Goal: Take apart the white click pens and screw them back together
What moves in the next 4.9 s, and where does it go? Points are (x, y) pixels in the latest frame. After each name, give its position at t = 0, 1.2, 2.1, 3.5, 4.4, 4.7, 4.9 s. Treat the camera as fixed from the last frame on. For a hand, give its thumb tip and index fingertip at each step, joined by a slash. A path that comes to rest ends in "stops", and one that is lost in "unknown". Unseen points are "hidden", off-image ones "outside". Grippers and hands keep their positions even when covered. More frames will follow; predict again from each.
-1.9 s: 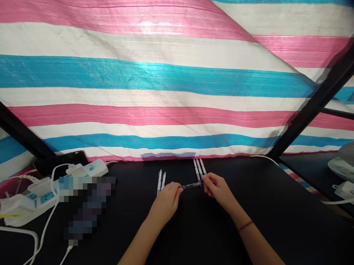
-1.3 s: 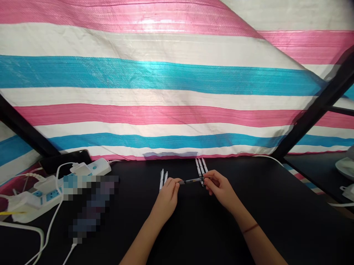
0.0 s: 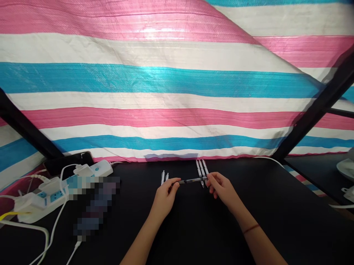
dark gray click pen: (193, 180) (191, 173) (191, 177) (193, 179) stops
left hand: (177, 183)/(180, 179) (170, 176)/(172, 178) (172, 179)/(175, 176) stops
right hand: (208, 175)/(207, 179) (216, 171)/(215, 175) (215, 173)/(213, 172) (212, 176)/(210, 174) (210, 178)/(209, 175) (208, 179)/(208, 178) (208, 179)/(208, 181)

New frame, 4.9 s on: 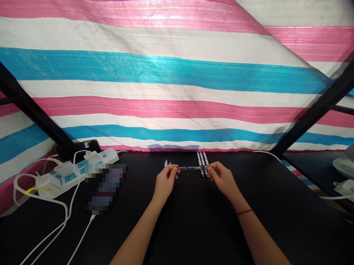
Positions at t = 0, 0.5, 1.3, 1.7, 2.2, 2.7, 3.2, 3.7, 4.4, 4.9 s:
dark gray click pen: (193, 169) (194, 170) (203, 186) (203, 188) (204, 187) (204, 188) (204, 189) (205, 188) (205, 184) (204, 184)
left hand: (176, 168)/(178, 166) (178, 167)/(180, 170) (204, 194)/(207, 190) (204, 195)/(206, 195) (204, 197)/(204, 201) (205, 196)/(204, 200) (205, 198)/(204, 201) (205, 198)/(205, 201) (205, 192)/(206, 192) (204, 191)/(205, 194)
right hand: (208, 168)/(208, 170) (205, 172)/(204, 172) (205, 170)/(205, 163) (202, 172)/(203, 166) (201, 174)/(200, 168) (201, 172)/(201, 167) (201, 173)/(202, 168) (204, 173)/(204, 167) (204, 170)/(204, 164) (203, 170)/(203, 164)

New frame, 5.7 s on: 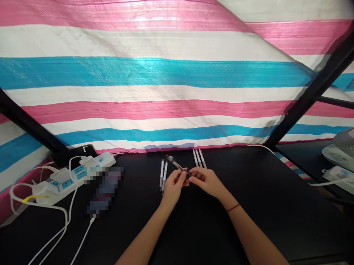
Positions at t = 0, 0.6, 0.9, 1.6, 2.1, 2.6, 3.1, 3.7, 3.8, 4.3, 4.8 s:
dark gray click pen: (178, 166) (208, 158) (206, 158) (202, 153) stops
white click pen: (165, 175) (165, 175) (166, 173) (187, 177) (186, 170) (187, 170) (187, 165) stops
left hand: (187, 173)/(189, 171) (170, 169)/(172, 168) (166, 173)/(165, 175) (183, 180)/(183, 181) (178, 174)/(181, 172) (176, 172)/(179, 178) (173, 169)/(177, 164) stops
right hand: (191, 178)/(189, 171) (210, 165)/(212, 171) (209, 167)/(210, 170) (192, 172)/(191, 167) (199, 164)/(199, 169) (200, 166)/(198, 168) (202, 162)/(201, 169) (202, 162)/(203, 165) (203, 161)/(204, 167) (203, 161)/(204, 169) (203, 162)/(204, 163)

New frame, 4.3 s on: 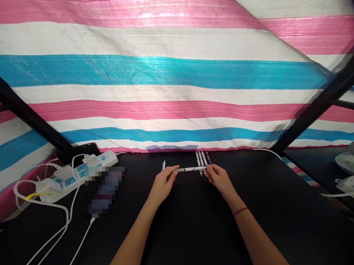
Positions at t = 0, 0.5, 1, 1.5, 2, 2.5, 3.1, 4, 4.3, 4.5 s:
white click pen: (191, 169) (192, 169) (192, 170) (192, 169) (175, 160) (193, 162) (190, 168) stops
left hand: (177, 172)/(180, 166) (177, 172)/(181, 167) (176, 172)/(180, 167) (174, 170)/(177, 173) (167, 165)/(167, 161) (169, 166)/(169, 163) (176, 171)/(176, 168) stops
right hand: (207, 165)/(207, 173) (207, 165)/(207, 167) (208, 164)/(208, 173) (209, 165)/(209, 165) (217, 162)/(219, 162) (217, 161)/(215, 162) (209, 165)/(208, 164) (208, 167)/(208, 172) (207, 167)/(207, 172) (206, 170)/(205, 164)

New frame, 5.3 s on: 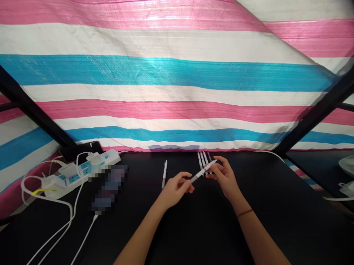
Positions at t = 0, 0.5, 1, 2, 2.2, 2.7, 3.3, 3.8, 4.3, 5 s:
white click pen: (201, 173) (203, 178) (203, 180) (205, 182) (206, 184) (207, 183) (206, 183) (205, 184) (189, 169) (217, 162)
left hand: (191, 181)/(193, 178) (202, 190)/(206, 185) (203, 192)/(206, 184) (204, 190)/(208, 187) (204, 190)/(208, 186) (204, 190)/(209, 186) (204, 190)/(209, 187) (204, 190)/(209, 186) (194, 179)/(194, 176) (192, 180)/(192, 173)
right hand: (213, 166)/(213, 159) (205, 171)/(206, 162) (205, 172)/(205, 163) (204, 172)/(203, 162) (204, 173)/(204, 163) (204, 172)/(204, 163) (204, 172)/(204, 163) (204, 173)/(204, 164) (199, 176)/(197, 172) (221, 170)/(221, 174)

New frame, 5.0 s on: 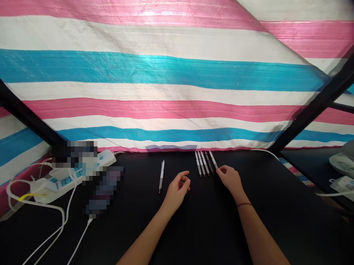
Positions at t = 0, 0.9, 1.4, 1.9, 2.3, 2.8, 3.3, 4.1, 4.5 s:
white click pen: (161, 176) (162, 171) (190, 178) (190, 176) (192, 175) (192, 175) (195, 177) (196, 170) (195, 171)
left hand: (190, 180)/(190, 173) (167, 175)/(161, 173) (182, 179)/(185, 180) (181, 178)/(181, 183) (183, 178)/(184, 178) (182, 179)/(182, 183) (187, 181)/(186, 184) (180, 175)/(183, 172) (180, 175)/(183, 172)
right hand: (219, 169)/(219, 173) (216, 168)/(214, 168) (197, 175)/(196, 174) (199, 170)/(202, 180) (201, 170)/(204, 177) (205, 167)/(207, 176) (203, 168)/(209, 179) (211, 163)/(213, 175) (211, 164)/(213, 173)

